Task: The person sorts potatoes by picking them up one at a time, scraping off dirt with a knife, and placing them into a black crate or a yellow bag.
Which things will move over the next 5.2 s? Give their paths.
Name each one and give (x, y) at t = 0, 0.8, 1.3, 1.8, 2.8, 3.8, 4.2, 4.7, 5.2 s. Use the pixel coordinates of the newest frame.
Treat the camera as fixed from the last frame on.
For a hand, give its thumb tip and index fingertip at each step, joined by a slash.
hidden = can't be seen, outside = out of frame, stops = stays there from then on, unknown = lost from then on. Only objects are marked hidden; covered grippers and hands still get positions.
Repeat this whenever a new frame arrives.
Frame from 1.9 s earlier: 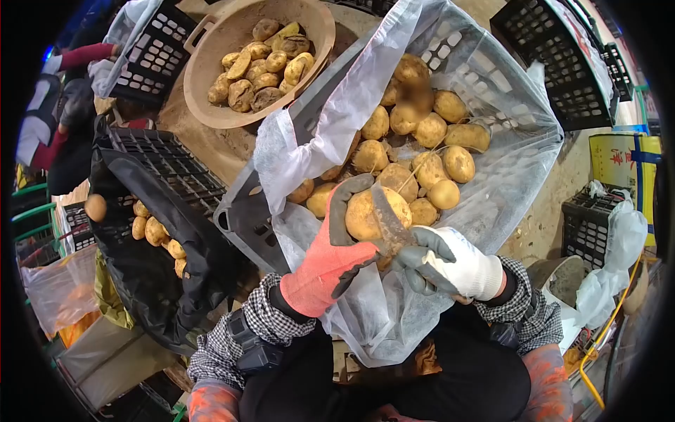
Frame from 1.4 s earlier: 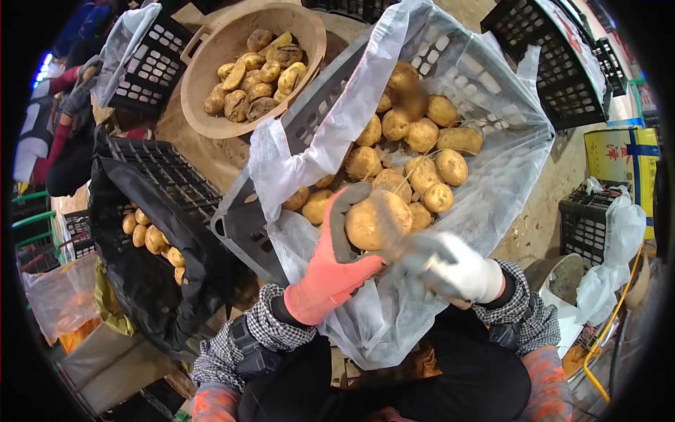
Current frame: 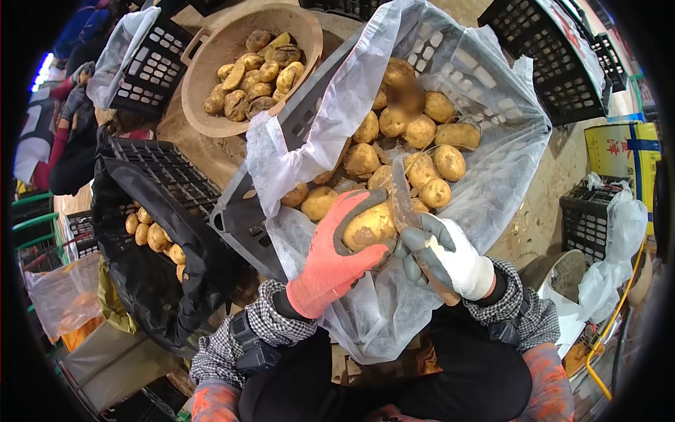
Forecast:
wooden-handled knife: (416, 234) (406, 235) (398, 242) (474, 221) (464, 218) (434, 213) (461, 207) (439, 219) (454, 211)
round yellow potato: (371, 228) (370, 226) (372, 224) (140, 275) hidden hidden hidden hidden hidden
smooth oval yellow potato: hidden hidden hidden (354, 231) (370, 221) (395, 247) (168, 271) (365, 220) (136, 245)
thin dry straw: (411, 167) (411, 167) (411, 167) (411, 167) (359, 183) (372, 233) (188, 240) (278, 224) (241, 282)
left hand: (383, 253)/(375, 203) (360, 217)/(377, 193) (381, 252)/(375, 191) (137, 282)/(133, 262) (359, 186)/(380, 188) (376, 242)/(387, 210) (145, 285)/(156, 242) (364, 242)/(342, 183) (214, 258)/(245, 219)
right hand: (406, 257)/(392, 256) (404, 235)/(402, 257) (407, 253)/(397, 257) (493, 194)/(462, 192) (479, 204)/(451, 207) (419, 233)/(420, 195) (460, 193)/(450, 176) (431, 232)/(423, 206) (447, 214)/(438, 192)

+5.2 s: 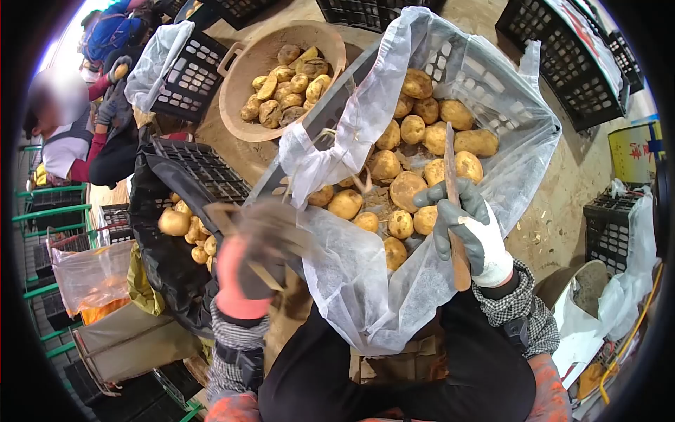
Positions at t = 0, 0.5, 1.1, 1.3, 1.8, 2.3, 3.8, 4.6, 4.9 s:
wooden-handled knife: (454, 206) (559, 292) (590, 257) (567, 227) (476, 178) (426, 212) (433, 209) (413, 224) (455, 203)
dirt-speckled yellow potato: (384, 166) (384, 166) (384, 166) (387, 164) (387, 167) (385, 211) (392, 221) (387, 228) (388, 229)
left hand: (240, 235)/(269, 206) (417, 270)/(429, 251) (385, 174)/(399, 151) (378, 173)/(385, 145) (384, 180)/(394, 143) (389, 240)/(375, 178) (398, 246)/(393, 186) (394, 251)/(385, 191) (374, 210)/(395, 191)
right hand: (445, 207)/(439, 188) (567, 248)/(561, 230) (601, 240)/(600, 232) (578, 203)/(570, 189) (485, 170)/(459, 170) (427, 208)/(418, 222) (440, 198)/(428, 220) (417, 224)/(413, 239) (457, 189)/(444, 206)

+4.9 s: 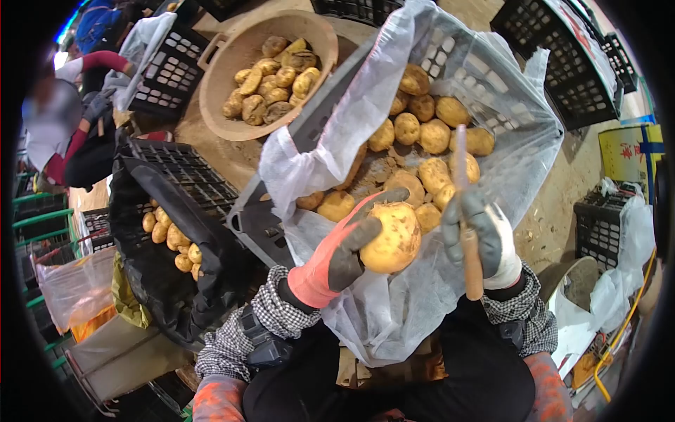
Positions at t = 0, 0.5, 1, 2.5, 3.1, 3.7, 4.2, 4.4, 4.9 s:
wooden-handled knife: (466, 213) (422, 245) (500, 215) (440, 225) (455, 218) (401, 264) (402, 266) (437, 244) (450, 244)
dirt-speckled yellow potato: (389, 237) (382, 241) (167, 259) hidden hidden hidden hidden hidden hidden
large muddy brown potato: (404, 188) (404, 188) (404, 188) (390, 224) (388, 222) (386, 238) (383, 240) (373, 232) (249, 299)
left hand: (382, 224)/(401, 200) (390, 244)/(391, 199) (154, 262)/(138, 237) (377, 246)/(378, 200) (386, 265)/(374, 193) (385, 269)/(380, 216) (384, 268)/(375, 211) (377, 253)/(364, 200) (227, 303)/(240, 264)
right hand: (469, 200)/(453, 216) (426, 253)/(419, 261) (520, 195)/(491, 197) (447, 225)/(435, 240) (459, 204)/(444, 217) (410, 274)/(403, 275) (407, 272)/(398, 274) (438, 236)/(424, 248) (452, 207)/(438, 220)

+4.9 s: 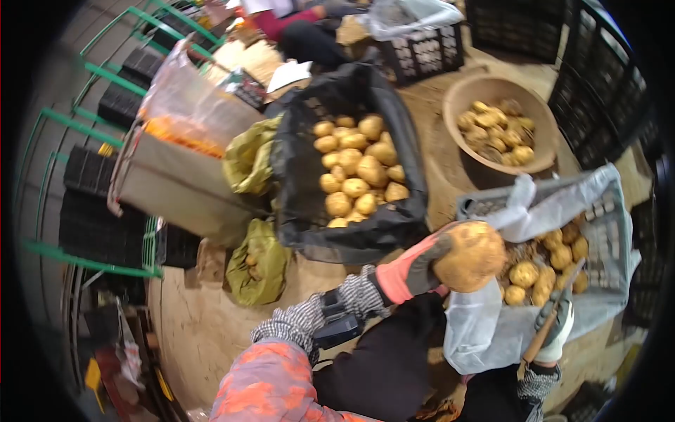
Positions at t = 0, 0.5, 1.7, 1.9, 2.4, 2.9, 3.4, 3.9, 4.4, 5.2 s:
wooden-handled knife: (551, 316) (552, 314) (595, 298) (599, 295) (570, 282) (567, 285) (556, 283) (562, 283) (578, 291) (569, 288)
large muddy brown potato: (467, 255) (234, 167) hidden hidden hidden hidden hidden hidden hidden hidden
large yellow potato with mud patches: (523, 274) (523, 274) (521, 281) (539, 284) (545, 281) (536, 266) (533, 269) (535, 264) (550, 279) (543, 269)
left hand: (446, 245)/(463, 230) (231, 167)/(225, 161) (523, 288)/(528, 262) (542, 293)/(553, 271) (530, 299)/(562, 257) (542, 284)/(546, 243) (541, 283)/(543, 247) (541, 279)/(546, 239) (555, 272)/(555, 251) (548, 287)/(553, 242)
right hand: (567, 294)/(555, 298) (569, 291)/(557, 295) (602, 298)/(593, 283) (602, 297)/(596, 282) (564, 296)/(562, 278) (568, 295)/(556, 291) (559, 299)/(544, 298) (559, 295)/(544, 293) (581, 291)/(571, 289) (571, 295)/(559, 293)

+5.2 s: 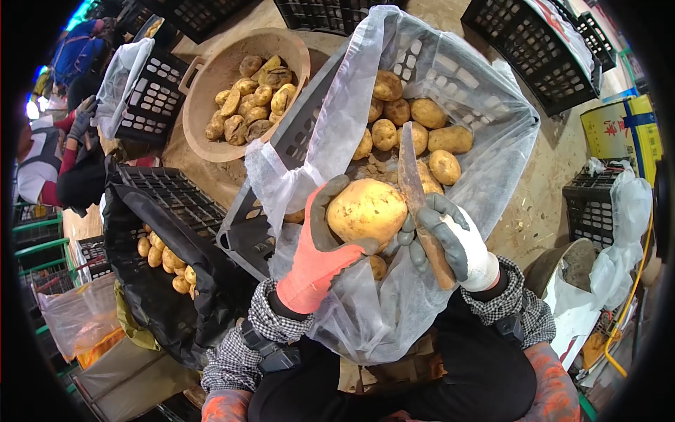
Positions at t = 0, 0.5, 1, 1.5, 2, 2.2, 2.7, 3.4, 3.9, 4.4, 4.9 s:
wooden-handled knife: (418, 207) (414, 209) (394, 225) (423, 215) (431, 222) (430, 219) (434, 221) (450, 210) (455, 208) (446, 205) (404, 225)
large yellow potato with mud patches: (366, 213) (364, 214) (355, 209) (365, 221) (157, 287) (182, 293) (182, 303) hidden hidden hidden hidden
plump yellow potato: hidden hidden hidden hidden (319, 221) (319, 221) (319, 221) hidden hidden (350, 195) (347, 223)
left hand: (372, 249)/(344, 179) (339, 206)/(359, 193) (346, 213)/(340, 187) (355, 226)/(360, 189) (141, 301)/(146, 269) (190, 304)/(186, 295) (196, 302)/(190, 294) (340, 225)/(342, 218) (324, 240)/(332, 221) (298, 194)/(333, 171) (333, 229)/(353, 206)
right hand: (426, 217)/(412, 222) (424, 220)/(407, 228) (409, 233)/(390, 243) (432, 208)/(413, 225) (436, 201)/(414, 212) (438, 199)/(416, 210) (438, 196)/(418, 209) (464, 191)/(435, 206) (466, 195)/(438, 209) (456, 192)/(430, 206) (410, 234)/(392, 240)

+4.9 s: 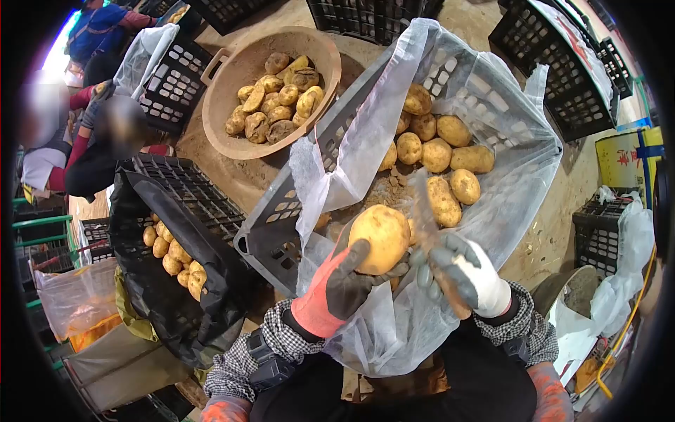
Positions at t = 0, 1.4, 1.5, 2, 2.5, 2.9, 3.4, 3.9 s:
wooden-handled knife: (431, 245) (439, 247) (434, 248) (414, 263) (475, 237) (495, 234) stops
plump yellow potato: (379, 239) (390, 259) (389, 257) (386, 262) (328, 273) hidden hidden hidden
small round yellow potato: (411, 232) (411, 232) (411, 232) (411, 232) (411, 232) (411, 232) (418, 229) (189, 286)
left hand: (363, 244)/(381, 222) (370, 247)/(393, 223) (369, 248)/(390, 220) (399, 285)/(389, 227) (315, 278)/(311, 240) (237, 246)/(236, 204) (416, 245)/(424, 210) (194, 273)/(194, 263)
right hand: (437, 254)/(418, 258) (466, 264)/(429, 265) (454, 260)/(424, 267) (426, 278)/(413, 279) (479, 220)/(457, 233) (510, 215)/(484, 214) (512, 212)/(488, 217) (508, 211)/(486, 211)

